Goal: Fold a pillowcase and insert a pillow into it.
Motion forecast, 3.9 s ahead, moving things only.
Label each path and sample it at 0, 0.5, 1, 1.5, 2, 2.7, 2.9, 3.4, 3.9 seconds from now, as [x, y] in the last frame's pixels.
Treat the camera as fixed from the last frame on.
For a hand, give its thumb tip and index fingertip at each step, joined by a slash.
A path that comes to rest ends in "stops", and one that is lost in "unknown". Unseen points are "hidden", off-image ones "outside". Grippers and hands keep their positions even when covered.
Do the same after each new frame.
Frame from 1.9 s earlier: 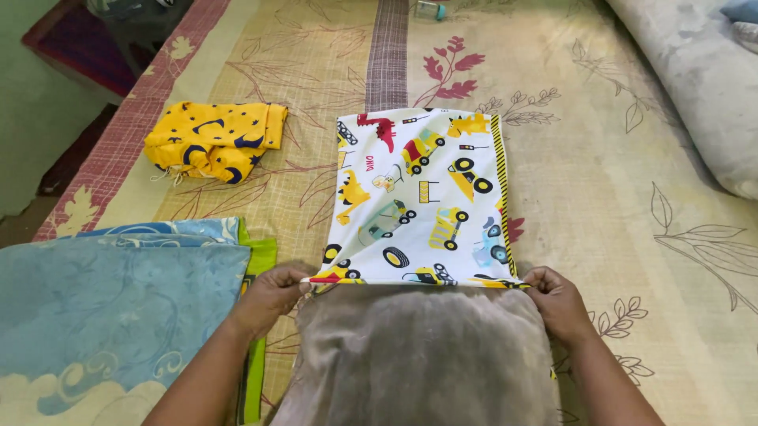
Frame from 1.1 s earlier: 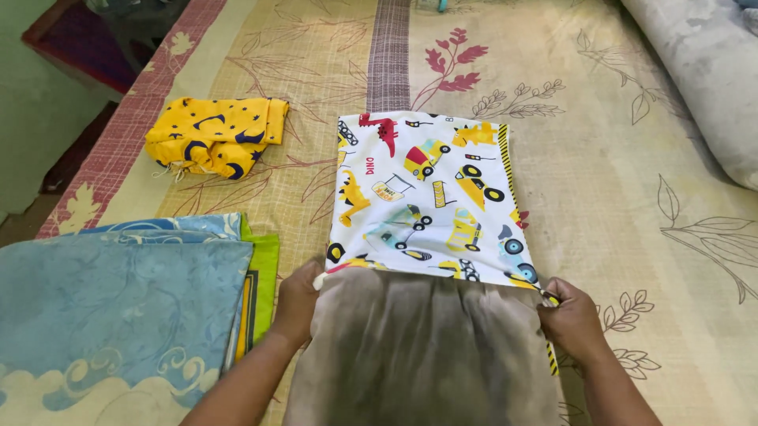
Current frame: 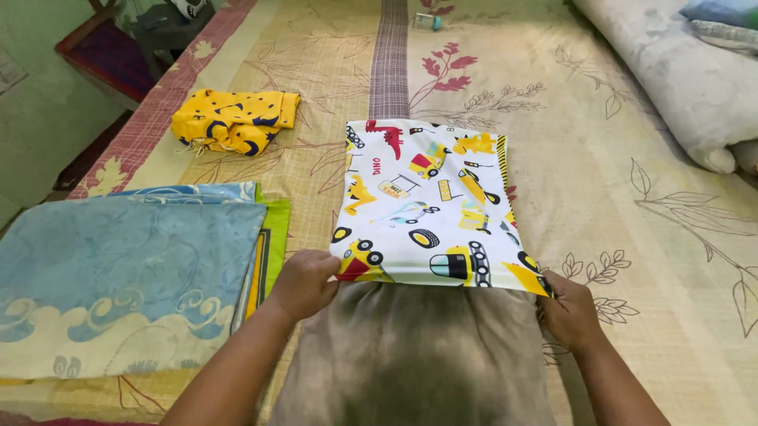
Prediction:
white pillowcase with truck and dinosaur print: [430, 205] [433, 211] [440, 228] [440, 224] [452, 126] [450, 146] [424, 189] [426, 192] [425, 197]
grey-brown pillow: [420, 355] [415, 355] [412, 366] [429, 365] [444, 259] [428, 276] [415, 291] [412, 302] [414, 301]
left hand: [339, 275]/[333, 273] [358, 270]/[364, 259] [354, 284]/[346, 282] [339, 297]/[344, 289] [337, 174]/[338, 171] [340, 233]/[339, 231] [334, 237]/[335, 230] [357, 235]/[366, 217] [336, 237]/[341, 230]
right hand: [539, 287]/[538, 287] [538, 302]/[538, 296] [521, 333]/[521, 325] [524, 315]/[532, 304] [557, 179]/[559, 176] [501, 207]/[503, 199] [499, 237]/[500, 229] [490, 268]/[475, 258] [506, 252]/[498, 240]

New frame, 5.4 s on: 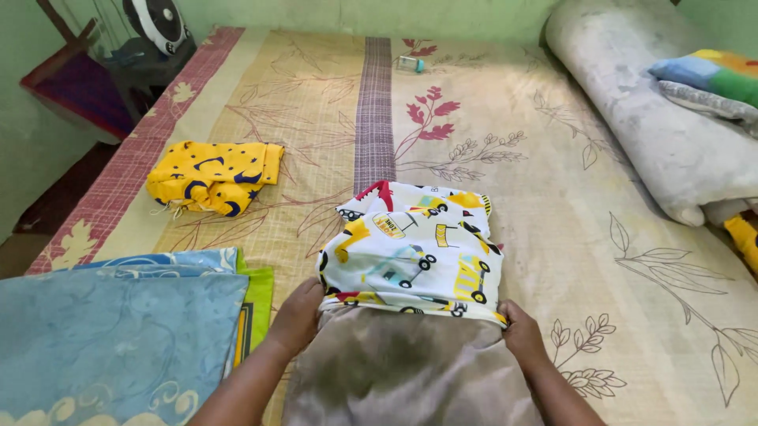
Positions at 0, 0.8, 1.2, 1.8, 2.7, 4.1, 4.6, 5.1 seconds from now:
white pillowcase with truck and dinosaur print: [415, 251] [428, 236] [429, 254] [431, 275] [426, 258] [418, 247] [415, 252] [405, 271]
grey-brown pillow: [409, 369] [426, 365] [421, 386] [412, 393] [413, 366] [408, 359] [399, 375] [399, 392]
left hand: [321, 308]/[326, 297] [333, 291]/[336, 271] [327, 329]/[337, 313] [346, 349]/[342, 342] [342, 290]/[343, 277] [335, 284]/[335, 264] [345, 349]/[355, 330] [347, 369]/[349, 351]
right hand: [484, 331]/[494, 324] [514, 300]/[517, 287] [515, 349]/[503, 336] [495, 336]/[499, 329] [487, 322]/[493, 311] [473, 305]/[479, 300] [397, 302]/[384, 279] [409, 352]/[396, 343]

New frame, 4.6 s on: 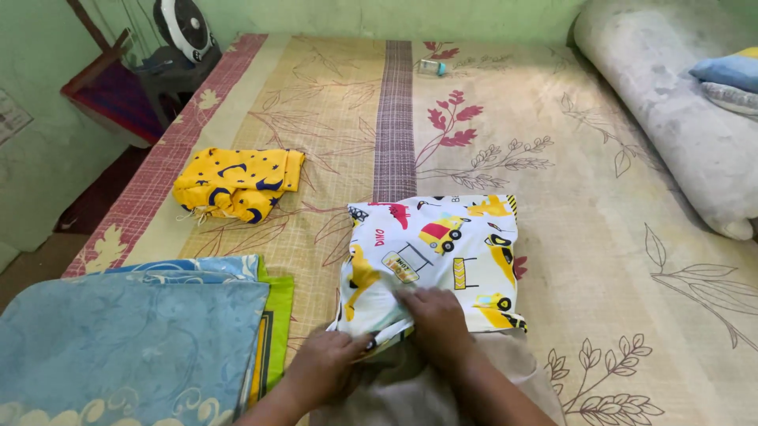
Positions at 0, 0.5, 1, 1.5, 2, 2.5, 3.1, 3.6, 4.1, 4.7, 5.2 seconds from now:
white pillowcase with truck and dinosaur print: [432, 263] [421, 282] [438, 254] [455, 256] [443, 252] [476, 225] [444, 270] [439, 248] [434, 250] [415, 246] [408, 255]
grey-brown pillow: [415, 391] [415, 409] [414, 379] [415, 385] [421, 368] [425, 342] [409, 368] [418, 369] [421, 358] [398, 349] [423, 340]
left hand: [359, 361]/[370, 342] [361, 382]/[363, 363] [374, 280]/[381, 271] [366, 296]/[377, 273] [381, 255]/[387, 249] [422, 205]/[419, 184] [357, 303]/[366, 296] [356, 273]/[356, 242] [341, 264]/[365, 249] [383, 210]/[358, 173] [363, 254]/[334, 235]
right hand: [412, 314]/[399, 290] [425, 367]/[411, 357] [431, 328]/[444, 303] [470, 324]/[468, 311] [488, 337]/[496, 311] [478, 337]/[498, 310] [488, 335]/[510, 298] [491, 326]/[509, 292] [493, 283]/[489, 270] [466, 271]/[501, 245] [403, 173]/[401, 175]

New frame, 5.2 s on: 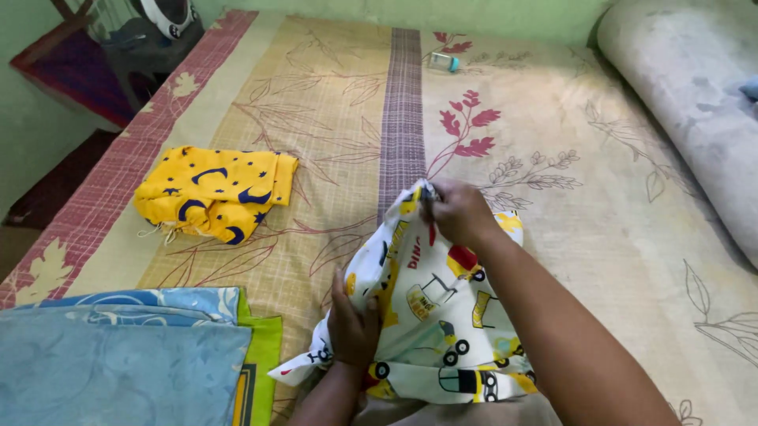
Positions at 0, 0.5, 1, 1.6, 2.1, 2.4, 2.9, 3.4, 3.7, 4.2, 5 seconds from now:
white pillowcase with truck and dinosaur print: [426, 302] [427, 279] [444, 291] [453, 310] [432, 309] [429, 318] [419, 311] [446, 334] [413, 365] [421, 357] [439, 315]
grey-brown pillow: [444, 414] [416, 403] outside outside outside outside outside outside outside outside outside
left hand: [372, 296]/[337, 269] [336, 268]/[344, 273] [387, 289]/[391, 268] [370, 321]/[375, 304] [337, 355]/[326, 321] [312, 373]/[316, 359] [324, 372]/[332, 353] outside outside outside [319, 399]/[310, 397]
right hand: [425, 203]/[421, 203] [425, 297]/[437, 258] [445, 301]/[462, 266] [441, 357]/[455, 334] [454, 397]/[455, 364] outside/[457, 414] outside/[363, 365] [467, 389]/[471, 360] [490, 382]/[496, 365] [524, 413]/[520, 388] [544, 392]/[545, 375]

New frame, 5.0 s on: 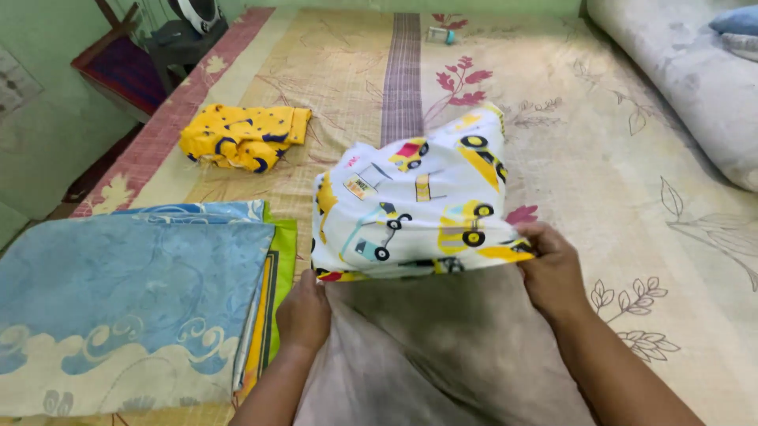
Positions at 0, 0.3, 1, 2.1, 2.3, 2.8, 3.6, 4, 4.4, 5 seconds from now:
white pillowcase with truck and dinosaur print: [415, 207] [417, 228] [416, 214] [481, 191] [457, 226] [406, 236] [381, 217] [413, 238] [390, 258] [458, 218]
grey-brown pillow: [429, 349] [430, 364] [436, 362] [451, 390] [410, 377] [421, 402] [396, 412] [431, 415] [424, 420] [430, 364]
left hand: [322, 284]/[315, 284] [322, 294]/[323, 284] [329, 297]/[326, 280] [435, 287]/[456, 262] [325, 311]/[329, 300] [327, 341]/[330, 330] [351, 325]/[343, 274] [340, 318]/[333, 281] [292, 360]/[298, 342] [367, 252]/[368, 223]
right hand: [502, 261]/[501, 245] [519, 305]/[514, 300] [529, 279]/[516, 261] [494, 272]/[501, 268] [493, 281]/[495, 270] [510, 281]/[503, 265] [440, 300]/[431, 272] [524, 364]/[505, 340] [524, 315]/[521, 296] [528, 228]/[524, 221]

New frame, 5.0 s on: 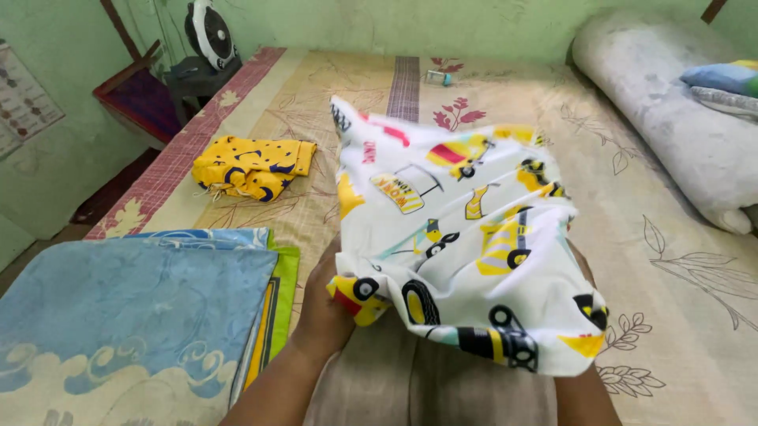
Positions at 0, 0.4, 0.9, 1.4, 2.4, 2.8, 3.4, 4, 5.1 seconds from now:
white pillowcase with truck and dinosaur print: [456, 243] [439, 212] [440, 226] [429, 222] [438, 261] [431, 272] [436, 289] [437, 322] [434, 300]
grey-brown pillow: [426, 385] [429, 366] [427, 357] [425, 341] [426, 406] outside outside outside hidden
left hand: [369, 273]/[371, 245] [333, 283]/[344, 258] [356, 290]/[366, 269] [357, 292]/[359, 260] [347, 317]/[353, 299] [319, 342]/[324, 330] [314, 365]/[314, 350] [353, 425]/outside [408, 298]/[395, 257]
right hand: [524, 255]/[520, 247] [540, 297]/[536, 284] [506, 286]/[500, 277] [483, 237]/[477, 223] [562, 346]/[553, 330] [549, 397]/[545, 387] [578, 384]/[582, 367] outside/[566, 411] [512, 199]/[512, 212]

